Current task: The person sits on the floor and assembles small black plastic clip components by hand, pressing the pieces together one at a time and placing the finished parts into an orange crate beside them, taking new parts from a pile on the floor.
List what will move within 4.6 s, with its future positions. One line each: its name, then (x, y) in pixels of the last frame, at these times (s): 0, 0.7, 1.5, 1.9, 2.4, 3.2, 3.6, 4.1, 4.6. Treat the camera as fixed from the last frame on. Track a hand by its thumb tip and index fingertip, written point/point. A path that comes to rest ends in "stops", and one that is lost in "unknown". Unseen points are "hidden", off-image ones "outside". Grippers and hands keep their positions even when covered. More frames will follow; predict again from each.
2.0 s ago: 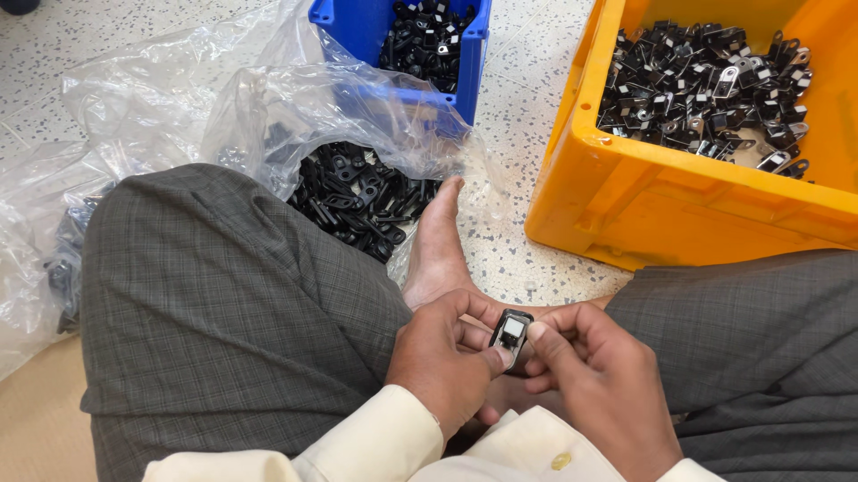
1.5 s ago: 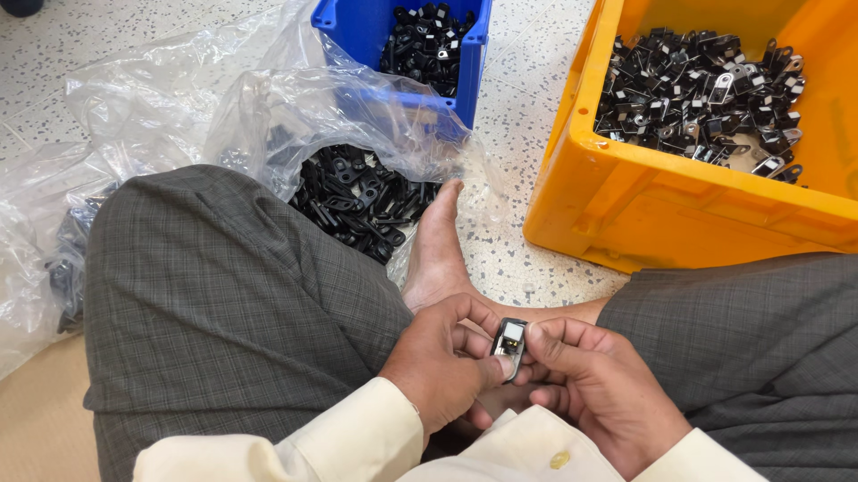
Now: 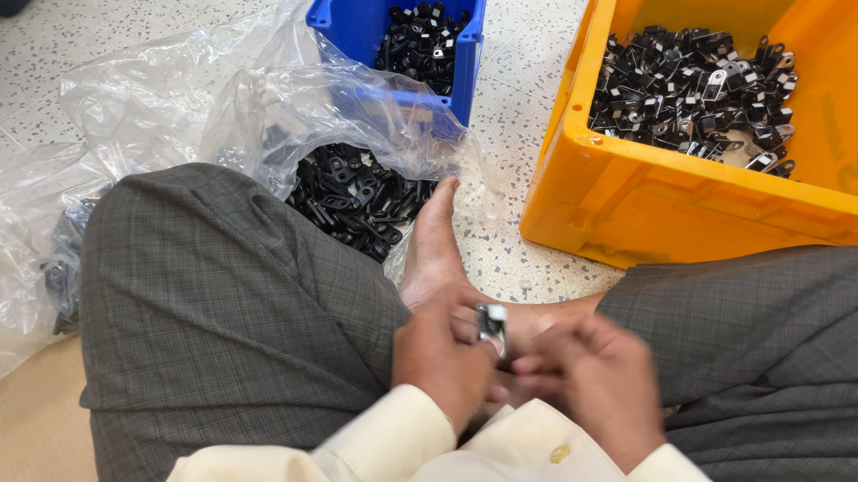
black and silver clip assembly: (492, 328) (510, 322) (498, 313) (496, 310) (514, 313) (537, 303) (524, 304) (531, 305) (530, 297)
left hand: (502, 344)/(501, 311) (512, 342)/(508, 303) (510, 328)/(488, 300) (510, 319)/(476, 302) (514, 301)/(513, 307) (527, 308)/(529, 306) (523, 308)/(522, 307) (522, 307)/(519, 313) (522, 300)/(523, 312)
right hand: (541, 330)/(531, 334) (529, 332)/(517, 334) (527, 331)/(519, 336) (526, 325)/(520, 319) (549, 313)/(533, 324) (551, 316)/(541, 320) (547, 319)/(532, 328) (557, 325)/(543, 325) (538, 324)/(531, 323)

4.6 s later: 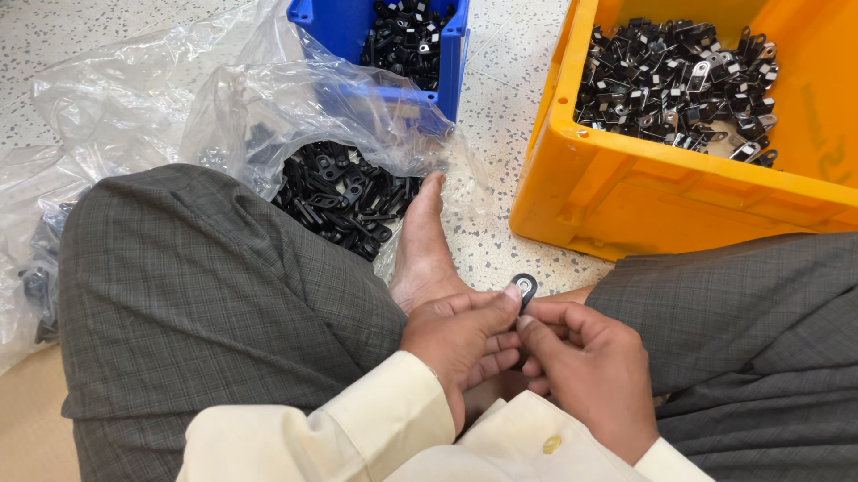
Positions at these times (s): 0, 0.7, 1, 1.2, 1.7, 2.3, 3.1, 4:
black and silver clip assembly: (521, 291) (524, 289) (499, 274) (432, 54) hidden hidden hidden hidden
black plastic clip base: hidden hidden hidden hidden hidden (495, 286) (495, 290) (507, 311)
left hand: (513, 294)/(514, 306) (525, 313)/(516, 292) (475, 299)/(462, 289) (380, 242)/(377, 232) (384, 224)/(383, 214) (479, 274)/(487, 261) (501, 271)/(490, 271) (487, 308)/(487, 292)
right hand: (529, 317)/(522, 317) (556, 292)/(550, 289) (521, 257)/(513, 257) (498, 66)/(499, 32) (440, 165)/(396, 192) (642, 141)/(645, 130) (699, 293)/(699, 265) (681, 306)/(692, 276)

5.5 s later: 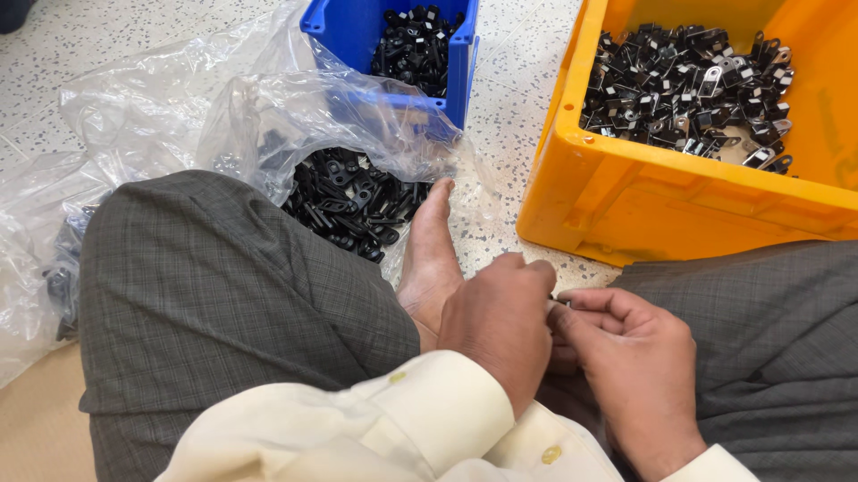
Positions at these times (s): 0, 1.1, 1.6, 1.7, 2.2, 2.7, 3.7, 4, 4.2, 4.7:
black plastic clip base: (551, 300) (528, 314) (526, 319) (526, 324) (526, 309) (525, 325) (529, 314) (542, 321) (530, 318) (529, 310)
metal clip with black and white block: (562, 304) (540, 308) (538, 313) (538, 312) (537, 310) (535, 312) (541, 320) (554, 326) (539, 325) (538, 316)
left hand: (538, 311)/(545, 298) (508, 307)/(507, 285) (522, 323)/(511, 315) (516, 321)/(509, 318) (513, 306)/(511, 305) (513, 317)/(520, 308) (520, 328)/(524, 318) (528, 335)/(532, 325) (510, 337)/(515, 322) (519, 325)/(523, 311)
right hand: (560, 309)/(558, 300) (538, 310)/(550, 294) (532, 314)/(546, 298) (531, 315)/(544, 293) (531, 316)/(542, 294) (546, 298)/(544, 297) (563, 287)/(541, 297) (565, 292)/(551, 304) (544, 294)/(533, 306) (577, 306)/(556, 303)

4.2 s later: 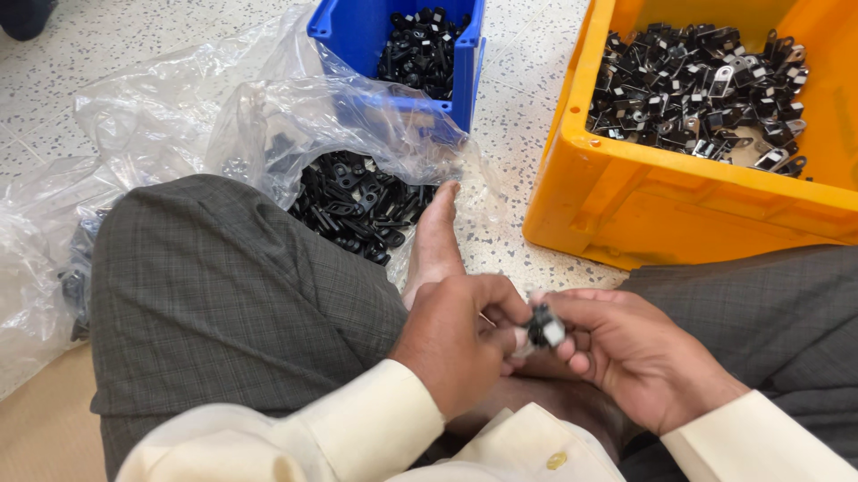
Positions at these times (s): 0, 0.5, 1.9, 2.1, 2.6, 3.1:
black plastic clip base: (536, 321) (535, 313) (545, 321) (542, 313) (545, 327) (532, 346)
left hand: (516, 341)/(521, 326) (525, 329)/(529, 315) (522, 328)/(536, 313) (518, 323)/(533, 309) (548, 348)/(533, 325) (545, 342)/(527, 324)
right hand: (551, 297)/(539, 309) (584, 310)/(563, 307) (584, 313)/(573, 323) (590, 319)/(575, 312) (564, 325)/(558, 311) (560, 337)/(559, 317)

